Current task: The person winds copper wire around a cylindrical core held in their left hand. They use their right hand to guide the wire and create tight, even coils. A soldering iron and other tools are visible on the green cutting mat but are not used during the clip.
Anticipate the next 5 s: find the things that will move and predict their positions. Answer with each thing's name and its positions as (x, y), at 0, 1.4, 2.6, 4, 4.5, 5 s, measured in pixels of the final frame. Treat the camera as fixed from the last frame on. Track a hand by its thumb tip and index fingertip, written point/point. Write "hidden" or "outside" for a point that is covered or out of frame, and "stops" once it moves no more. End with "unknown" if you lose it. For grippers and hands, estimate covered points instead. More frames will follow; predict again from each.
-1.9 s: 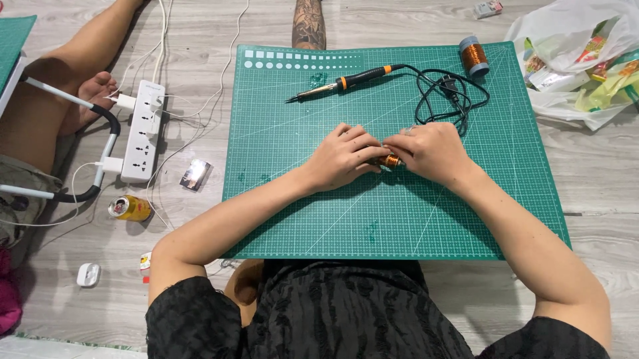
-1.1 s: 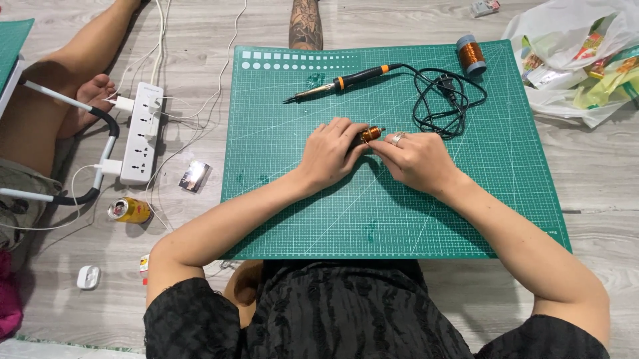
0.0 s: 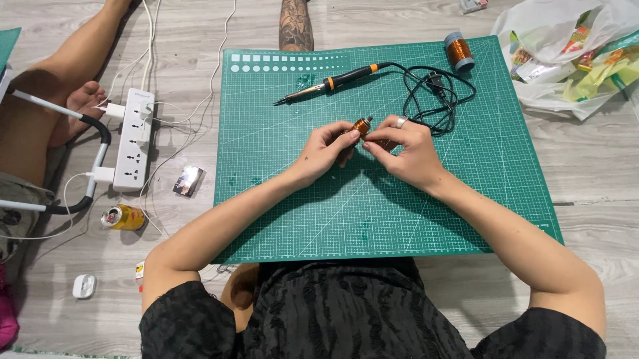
dark cylindrical core wound with copper wire: (358, 131) (344, 119) (313, 100) (316, 103) (333, 128) (323, 121)
small coil of copper wire: hidden (388, 120) (411, 94) (411, 93) (366, 138) (376, 132)
left hand: (356, 132)/(362, 135) (344, 122)/(349, 122) (314, 103)/(319, 106) (322, 104)/(324, 107) (363, 139)/(345, 128) (351, 130)/(333, 120)
right hand: (369, 141)/(368, 140) (380, 127)/(384, 114) (413, 93)/(415, 84) (405, 97)/(415, 84) (366, 147)/(367, 133) (372, 136)/(375, 124)

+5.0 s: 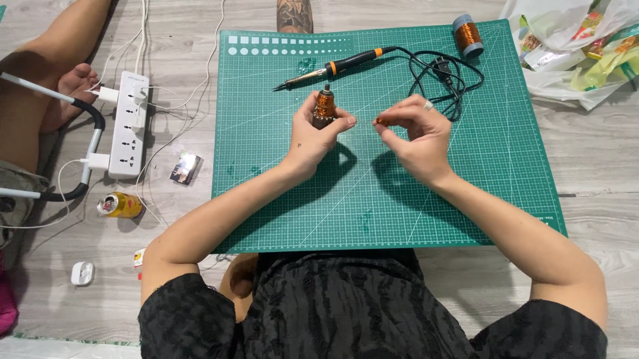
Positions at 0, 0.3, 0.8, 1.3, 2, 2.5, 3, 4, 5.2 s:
dark cylindrical core wound with copper wire: (323, 109) (331, 113) (320, 104) (278, 80) (297, 90) (309, 92) (311, 99) (320, 107) (268, 77)
small coil of copper wire: (379, 121) (397, 105) (424, 85) (393, 106) (386, 114) (373, 133) (393, 106) (429, 69) (441, 100)
left hand: (354, 118)/(334, 108) (357, 122)/(343, 112) (347, 112)/(333, 103) (306, 83)/(292, 77) (324, 94)/(310, 85) (332, 98)/(319, 89) (336, 107)/(323, 96) (333, 121)/(326, 108) (292, 77)/(282, 78)
right hand: (375, 125)/(379, 112) (392, 111)/(400, 95) (424, 89)/(431, 76) (396, 113)/(395, 99) (387, 122)/(388, 114) (374, 136)/(377, 126) (396, 105)/(389, 108) (431, 77)/(436, 56) (447, 94)/(452, 81)

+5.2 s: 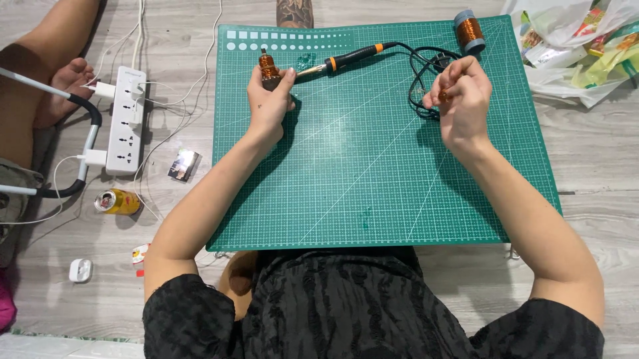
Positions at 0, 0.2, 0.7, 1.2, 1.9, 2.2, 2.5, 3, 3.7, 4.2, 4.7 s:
dark cylindrical core wound with copper wire: (269, 71) (262, 69) (261, 68) (292, 79) (335, 112) (327, 107) (330, 104) (357, 147) (357, 133) (353, 124) (373, 153)
small coil of copper wire: (444, 96) (453, 85) hidden hidden (436, 103) stops
left hand: (293, 71)/(283, 72) (287, 68)/(277, 71) (285, 67)/(274, 69) (317, 87)/(306, 75) (356, 126)/(347, 114) (333, 91)/(334, 108) (332, 90)/(336, 107) (364, 152)/(366, 147) (364, 144)/(360, 121) (357, 142)/(354, 118) (370, 155)/(370, 148)
right hand: (450, 90)/(456, 76) (462, 81)/(467, 62) (439, 73)/(458, 65) (416, 114)/(404, 115) (365, 143)/(364, 141) (377, 137)/(360, 139) (378, 143)/(358, 143) (388, 133)/(374, 136) (370, 136)/(363, 136) (380, 131)/(371, 138) (379, 126)/(375, 128)

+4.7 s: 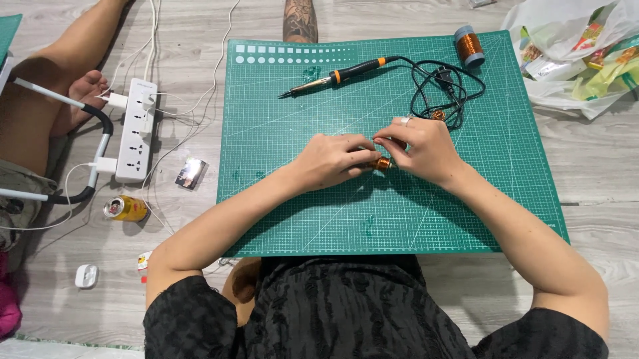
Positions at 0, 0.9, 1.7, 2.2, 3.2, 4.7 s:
dark cylindrical core wound with copper wire: (375, 163) (363, 143) (361, 128) (376, 151) (377, 148) (364, 126)
small coil of copper wire: (437, 116) (437, 116) (437, 116) hidden hidden (387, 136)
left hand: (372, 164)/(373, 158) (367, 147)/(368, 132) (366, 138)/(359, 120) (372, 156)/(378, 141) (373, 156)/(377, 139) (364, 131)/(370, 127)
right hand: (381, 136)/(378, 139) (376, 140)/(380, 142) (383, 140)/(372, 136) (387, 127)/(390, 129) (381, 131)/(388, 133) (372, 145)/(374, 135)

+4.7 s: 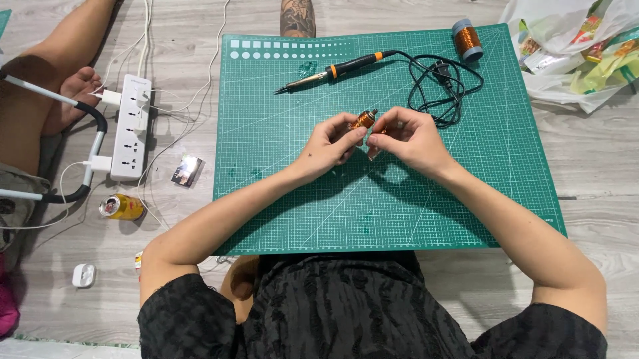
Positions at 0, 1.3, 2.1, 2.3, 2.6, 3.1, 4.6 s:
dark cylindrical core wound with copper wire: (360, 123) (349, 128) (344, 124) (343, 125) (337, 115) (324, 107) (316, 108)
small coil of copper wire: (383, 133) (383, 133) (387, 149) (385, 150) (389, 132) (391, 120) hidden
left hand: (361, 128)/(367, 123) (371, 147)/(365, 130) (360, 135)/(353, 123) (361, 134)/(353, 121) (355, 121)/(346, 118) (342, 106)/(336, 109) (345, 108)/(329, 107)
right hand: (369, 141)/(371, 132) (376, 135)/(373, 129) (378, 142)/(370, 130) (378, 139)/(373, 133) (386, 117)/(384, 113) (392, 111)/(392, 105) (374, 134)/(371, 140)

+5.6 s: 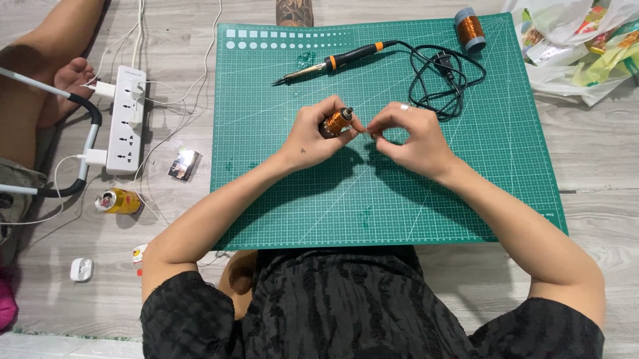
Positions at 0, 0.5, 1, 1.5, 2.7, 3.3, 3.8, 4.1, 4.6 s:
dark cylindrical core wound with copper wire: (336, 123) (320, 108) (310, 101) (327, 123) (316, 106) (333, 116) (320, 107) (296, 89) (301, 94)
left hand: (355, 129)/(349, 124) (348, 126)/(332, 113) (344, 108)/(321, 106) (363, 133)/(340, 127) (349, 114)/(326, 111) (358, 139)/(344, 123) (347, 128)/(331, 115) (329, 99)/(308, 93) (335, 109)/(314, 100)
right hand: (376, 133)/(370, 131) (389, 130)/(375, 131) (377, 137)/(373, 121) (374, 133)/(373, 128) (377, 127)/(376, 123) (378, 118)/(377, 112) (407, 82)/(401, 84) (431, 76)/(422, 71) (414, 98)/(399, 63)

